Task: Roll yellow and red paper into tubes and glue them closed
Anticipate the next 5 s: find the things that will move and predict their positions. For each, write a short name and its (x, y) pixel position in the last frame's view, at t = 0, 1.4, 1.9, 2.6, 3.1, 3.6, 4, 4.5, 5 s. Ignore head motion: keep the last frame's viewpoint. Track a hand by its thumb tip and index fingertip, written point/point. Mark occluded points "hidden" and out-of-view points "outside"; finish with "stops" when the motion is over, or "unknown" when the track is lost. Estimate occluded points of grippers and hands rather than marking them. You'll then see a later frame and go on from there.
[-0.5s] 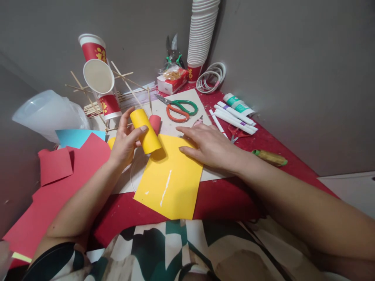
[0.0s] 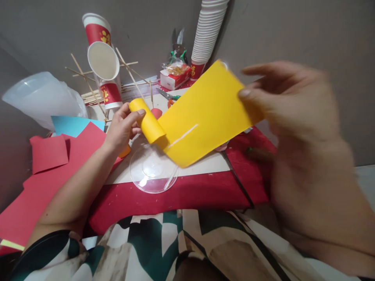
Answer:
long yellow paper tube: (148, 122) (162, 153) (160, 150) (160, 146) (161, 144) (160, 146) stops
left hand: (146, 113)/(140, 111) (160, 140)/(160, 134) (147, 153)/(151, 148) (152, 158)/(157, 155) (152, 158)/(156, 152) stops
right hand: (234, 92)/(237, 74) (165, 150)/(158, 137) (162, 149)/(157, 136) (162, 148)/(157, 135) (174, 125)/(164, 118) (169, 138)/(160, 131) stops

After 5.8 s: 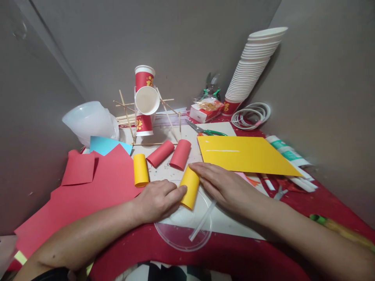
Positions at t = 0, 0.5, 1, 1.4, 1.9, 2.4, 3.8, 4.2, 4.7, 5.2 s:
long yellow paper tube: (190, 187) (192, 184) (192, 185) (191, 186) (191, 186) (192, 185) (191, 182) (193, 180) (193, 181) (192, 176)
left hand: (181, 199)/(186, 189) (181, 198)/(186, 188) (182, 199)/(187, 189) (183, 198)/(186, 187) (184, 202)/(188, 190) (182, 202)/(190, 193) (180, 199)/(189, 189) (179, 199)/(189, 188) (180, 198)/(190, 189) (174, 190)/(183, 169)
right hand: (200, 178)/(188, 168) (203, 177)/(191, 164) (204, 179)/(191, 167) (192, 207)/(185, 172) (192, 207)/(185, 175) (194, 207)/(186, 175) (193, 202)/(185, 172) (214, 167)/(203, 158) (204, 175)/(197, 160) (208, 175)/(210, 169)

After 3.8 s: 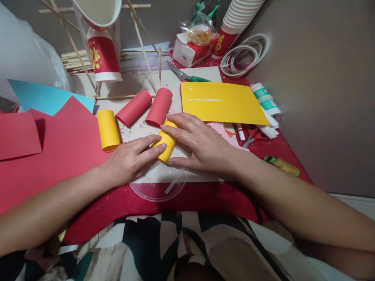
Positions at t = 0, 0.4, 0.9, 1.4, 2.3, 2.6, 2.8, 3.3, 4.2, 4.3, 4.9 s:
long yellow paper tube: (166, 140) (168, 138) (168, 139) (168, 133) (161, 122) (162, 125) (162, 126) (158, 129) (166, 153) (170, 147) (171, 141)
left hand: (154, 160)/(164, 149) (153, 160)/(164, 148) (154, 159)/(165, 149) (147, 152)/(157, 125) (143, 136)/(142, 143) (147, 139)/(144, 149) (148, 141)/(146, 148) (147, 139)/(147, 146) (159, 150)/(154, 136) (153, 142)/(150, 129) (149, 151)/(153, 143)
right hand: (167, 161)/(160, 131) (194, 119)/(182, 109) (181, 131)/(174, 115) (187, 129)/(190, 122) (184, 143)/(190, 144) (187, 132)/(187, 144) (188, 129)/(187, 143) (178, 142)/(178, 143) (170, 164)/(157, 126) (171, 157)/(163, 115) (163, 147)/(169, 118)

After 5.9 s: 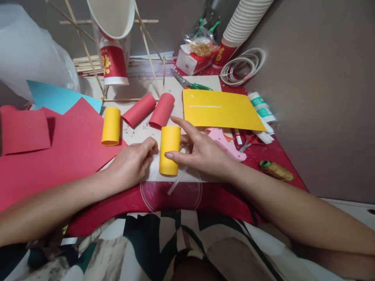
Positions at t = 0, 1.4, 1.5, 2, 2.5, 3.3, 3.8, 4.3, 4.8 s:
long yellow paper tube: (170, 150) (166, 160) (165, 156) (169, 153) (172, 144) (170, 159) (169, 162) stops
small red paper sheet: (26, 131) (26, 131) (26, 131) (26, 131) (26, 131) (26, 131) (26, 131) (26, 131) (44, 130)
left hand: (150, 159)/(153, 157) (150, 163)/(152, 164) (148, 163)/(150, 163) (157, 160)/(154, 160) (159, 155)/(153, 154) (167, 178)/(168, 127) (82, 51)/(104, 32) unknown
right hand: (168, 157)/(168, 120) (162, 159)/(165, 129) (163, 160)/(164, 129) (166, 158)/(167, 125) (170, 149)/(175, 112) (168, 166)/(163, 126) (165, 166)/(156, 142) (165, 167)/(157, 147) (163, 171)/(155, 148)

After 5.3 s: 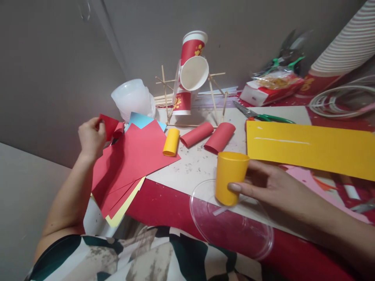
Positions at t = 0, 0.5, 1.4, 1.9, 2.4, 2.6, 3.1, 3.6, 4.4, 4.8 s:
long yellow paper tube: (231, 178) (359, 133) (247, 168) (249, 172) (250, 172) (251, 172) (269, 145) (268, 145) (244, 136) (244, 136)
small red paper sheet: (109, 126) (204, 184) (228, 207) (225, 206) (222, 205) (223, 206) (231, 209) (232, 211) (239, 211) (245, 194)
left hand: (104, 123)/(108, 128) (189, 153)/(188, 160) (214, 189)/(232, 182) unknown
right hand: (224, 183)/(217, 163) (320, 145)/(319, 123) (228, 179)/(234, 163) (229, 183)/(232, 169) (229, 184)/(232, 165) (230, 183)/(234, 165) (251, 153)/(265, 144) (257, 141)/(294, 117) (228, 181)/(243, 189) (241, 165)/(246, 171)

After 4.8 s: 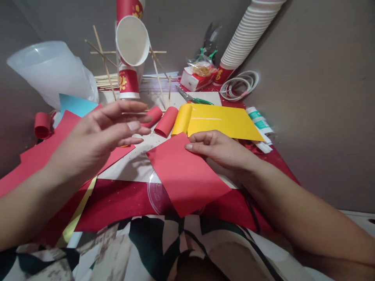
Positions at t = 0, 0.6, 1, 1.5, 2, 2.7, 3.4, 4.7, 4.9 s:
small red paper sheet: (187, 173) (189, 185) (188, 187) (188, 185) (186, 182) (178, 182) (174, 184) (170, 183) (170, 183)
short yellow paper tube: (124, 131) (123, 128) (90, 119) (67, 130) stops
red paper tube: (152, 116) (152, 116) (152, 116) (152, 116) (142, 111) (171, 131) (189, 140) (181, 154) (181, 154)
left hand: (143, 124)/(147, 110) (133, 135)/(119, 106) (98, 130)/(84, 100) (119, 123)/(110, 100) (143, 123)/(139, 107) (176, 152)/(176, 125) (157, 158)/(152, 155) (159, 168)/(168, 160) (159, 168)/(167, 160)
right hand: (183, 147)/(187, 151) (179, 158)/(191, 164) (177, 159)/(189, 166) (179, 158)/(190, 165) (178, 157)/(169, 153) (180, 151)/(175, 125) (179, 149)/(183, 126) (169, 164)/(169, 147) (170, 166)/(170, 146)

